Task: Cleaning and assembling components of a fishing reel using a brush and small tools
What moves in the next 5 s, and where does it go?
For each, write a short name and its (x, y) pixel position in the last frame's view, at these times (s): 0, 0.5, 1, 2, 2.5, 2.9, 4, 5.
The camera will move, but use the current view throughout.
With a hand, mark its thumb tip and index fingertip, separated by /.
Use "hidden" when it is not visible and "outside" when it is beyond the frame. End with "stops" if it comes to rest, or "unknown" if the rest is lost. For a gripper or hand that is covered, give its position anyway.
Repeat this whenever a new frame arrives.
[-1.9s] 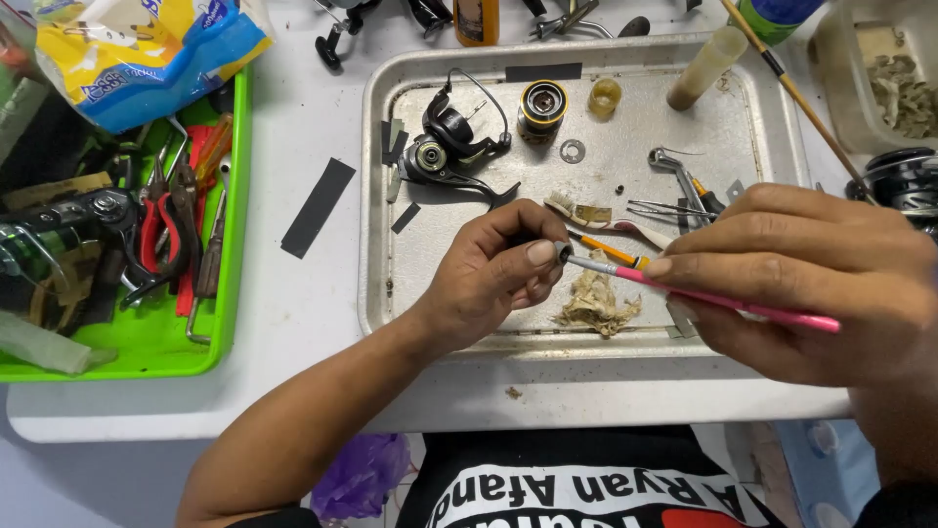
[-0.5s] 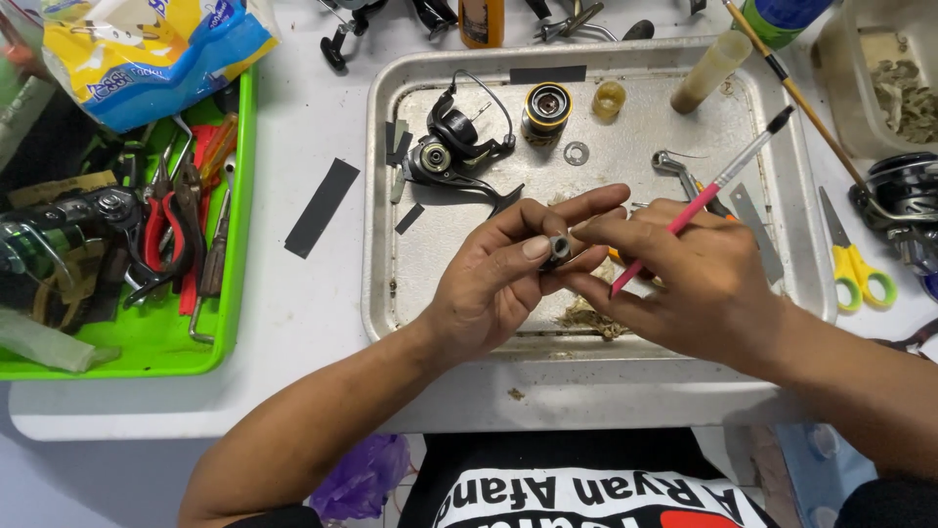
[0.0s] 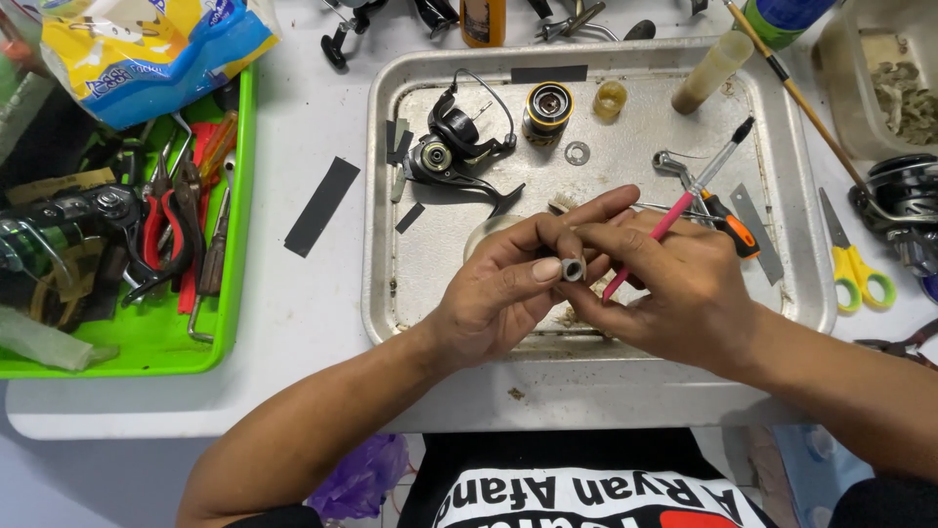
pink-handled paintbrush: (680, 207) (722, 194) (708, 197) (708, 201) (706, 209) (713, 198) (777, 190) (743, 236)
round black drag knob: (569, 267) (589, 256) (587, 264) (585, 274) (579, 274) (588, 270) stops
small gray cylindrical insert: (573, 270) (580, 264) hidden hidden hidden hidden (590, 260) (595, 266)
left hand: (555, 270)/(574, 265) (587, 266)/(577, 260) (580, 268)/(571, 252) (579, 283)/(575, 264) (576, 281)/(575, 272) (582, 278)/(586, 264) (570, 277)/(572, 219) (589, 295)/(581, 259)
right hand: (558, 275)/(577, 231) (579, 272)/(599, 230) (575, 281)/(591, 237) (576, 291)/(586, 245) (571, 287)/(578, 244) (579, 283)/(585, 238) (601, 282)/(613, 234) (609, 280)/(611, 257)

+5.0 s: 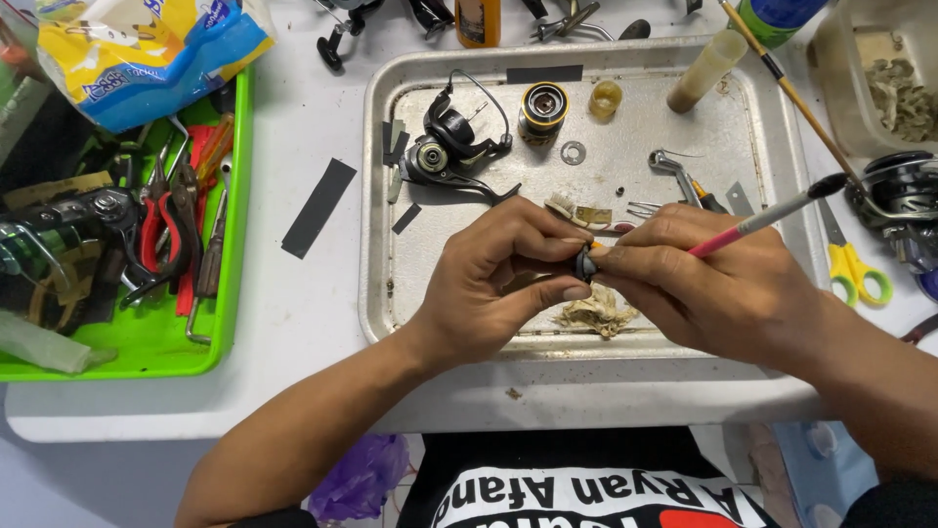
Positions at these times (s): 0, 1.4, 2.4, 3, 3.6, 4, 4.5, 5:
pink-handled paintbrush: (733, 235) (683, 167) (738, 177) (730, 252) (693, 278) (689, 288) (711, 285) (721, 273)
round black drag knob: (585, 264) (553, 218) (534, 215) (550, 226) (550, 227) (554, 233) stops
small gray cylindrical insert: (588, 265) (556, 219) (537, 214) (552, 225) (554, 225) (555, 233) stops
left hand: (582, 294)/(573, 259) (538, 239)/(536, 203) (506, 220)/(535, 185) (527, 236)/(538, 205) (530, 238)/(531, 207) (529, 238)/(544, 211) stops
right hand: (602, 279)/(603, 256) (619, 278)/(616, 234) (681, 262)/(629, 210) (757, 272)/(686, 224) (702, 287)/(644, 269) (684, 301)/(647, 283) (716, 291)/(667, 276) (722, 283)/(670, 257)

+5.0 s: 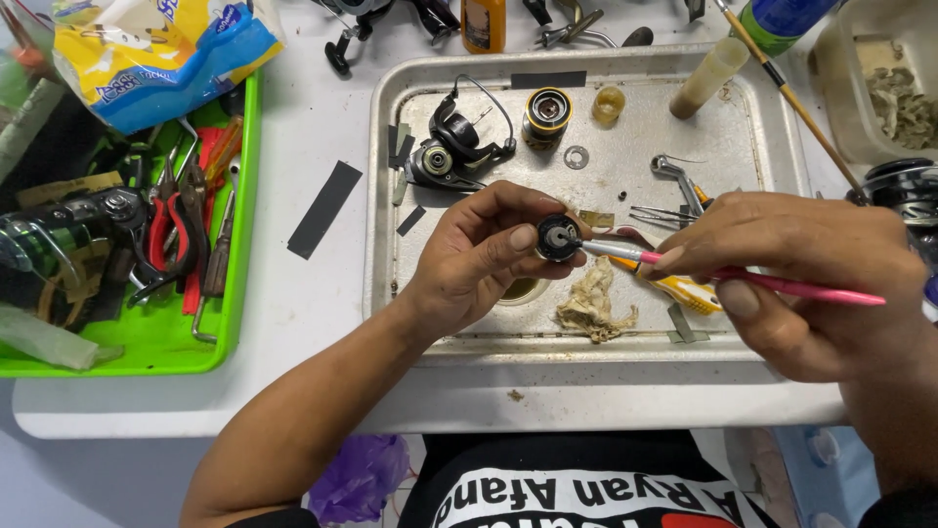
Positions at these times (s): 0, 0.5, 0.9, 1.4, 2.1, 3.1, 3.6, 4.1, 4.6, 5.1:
pink-handled paintbrush: (721, 273) (697, 272) (685, 212) (699, 199) (699, 234) (687, 221) (678, 116) (687, 89) (665, 121) (656, 125)
round black drag knob: (557, 238) (554, 232) (562, 247) (564, 251) (553, 231) (547, 228) (520, 198) (511, 195) (516, 197) (518, 198)
small gray cylindrical insert: (557, 236) (554, 232) (562, 247) (563, 251) (553, 229) (545, 227) (524, 198) (514, 193) (519, 195) (521, 197)
left hand: (530, 238)/(552, 212) (527, 233)/(547, 208) (535, 246)/(561, 218) (537, 249)/(562, 224) (525, 226)/(555, 201) (516, 224)/(546, 198) (499, 206)/(517, 168) (487, 201)/(510, 163) stops
right hand: (722, 282)/(671, 257) (708, 280)/(651, 258) (715, 188)/(664, 203) (729, 169)/(680, 192) (726, 232)/(677, 217) (713, 211)/(664, 212) (734, 152)/(690, 119) (686, 103)/(680, 90) (659, 132)/(669, 113) (658, 138)/(671, 123)

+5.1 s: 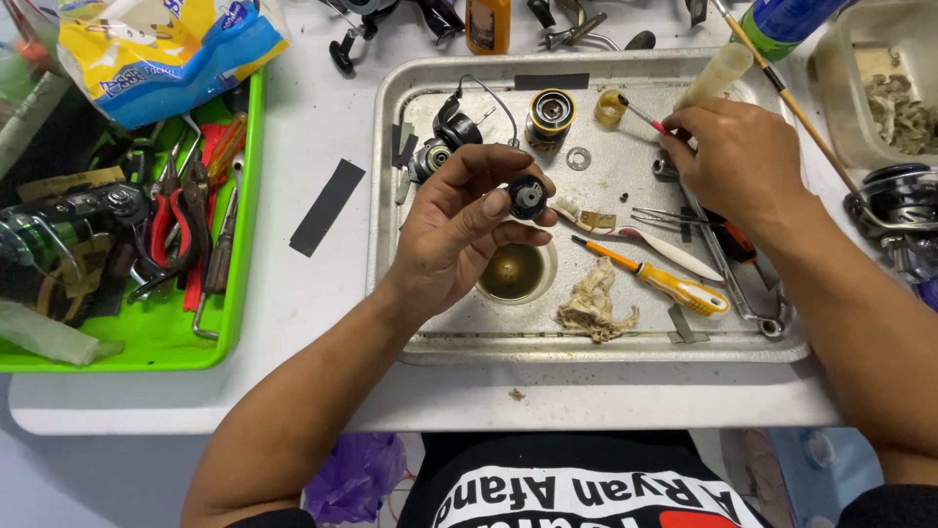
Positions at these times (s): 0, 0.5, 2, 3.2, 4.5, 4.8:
round black drag knob: (526, 197) (533, 200) (489, 151) (563, 247) (559, 257) (564, 255)
small gray cylindrical insert: (529, 195) (536, 199) (493, 150) (567, 247) (571, 257) (574, 255)
tiny black spring: (623, 197) (623, 197) (638, 168) (632, 244) (624, 194) (624, 194)
left hand: (501, 200)/(520, 165) (508, 204)/(527, 172) (476, 154)/(482, 124) (558, 276)/(562, 208) (561, 281)/(563, 238) (567, 280)/(558, 234)
right hand: (661, 140)/(674, 126) (645, 168)/(657, 142) (649, 178)/(641, 166) (629, 258)/(637, 235) (624, 194)/(631, 178) (582, 275)/(588, 243)

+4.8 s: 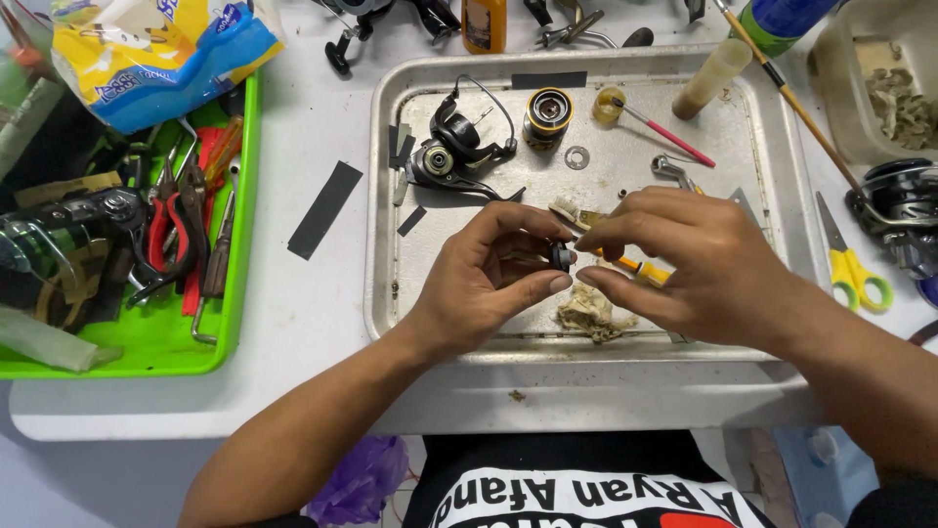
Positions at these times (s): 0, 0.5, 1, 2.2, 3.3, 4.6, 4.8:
round black drag knob: (560, 257) (563, 263) (557, 256) (549, 253) (542, 246) (565, 266) (564, 263)
small gray cylindrical insert: (570, 257) (573, 261) (597, 236) (636, 171) hidden (633, 176) (633, 176)
tiny black spring: (621, 194) (621, 194) (621, 194) (621, 194) (621, 194) (574, 262) (571, 261)
left hand: (563, 282)/(553, 236) (569, 287)/(558, 250) (563, 282)/(553, 242) (543, 275)/(541, 230) (533, 265)/(532, 220) (559, 282)/(557, 240) (558, 281)/(556, 239)
right hand: (578, 277)/(584, 244) (572, 273)/(577, 251) (602, 248)/(607, 226) (643, 178)/(649, 164) (632, 198)/(635, 178) (577, 264)/(582, 251) (575, 259)/(582, 255)

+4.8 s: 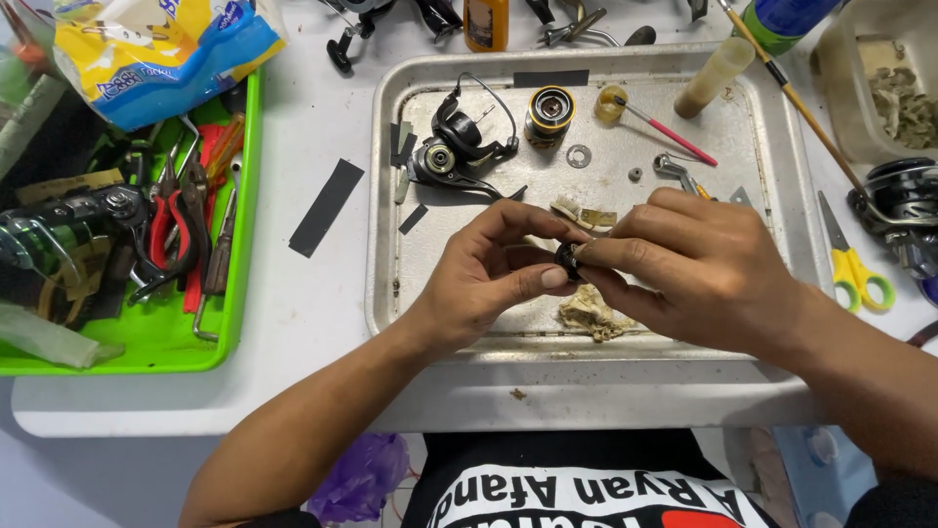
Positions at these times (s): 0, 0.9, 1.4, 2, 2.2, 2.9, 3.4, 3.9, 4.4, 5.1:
round black drag knob: (567, 261) (450, 239) stops
small gray cylindrical insert: (635, 175) (635, 175) (635, 175) (635, 175) (635, 175) (635, 175) (643, 172) (652, 169) (663, 166) (605, 224)
tiny black spring: (576, 258) (646, 155) (650, 178) (623, 232) (616, 230) (685, 120) (700, 121) (700, 123) (696, 163) (615, 229)
left hand: (562, 278)/(561, 236) (448, 256)/(466, 207) (440, 256)/(459, 208) (618, 243)/(612, 220) (614, 234)/(610, 223) (636, 178)/(626, 149) (626, 160)/(633, 176) (637, 157)/(638, 180) (662, 171)/(665, 168) (588, 232)/(602, 214)
right hand: (579, 257)/(587, 252) (657, 150)/(655, 146) (662, 179)/(655, 171) (636, 230)/(619, 228) (626, 227)/(608, 232) (685, 133)/(696, 121) (700, 132)/(706, 117) (693, 137)/(705, 119) (697, 173)/(713, 160) (621, 234)/(630, 216)

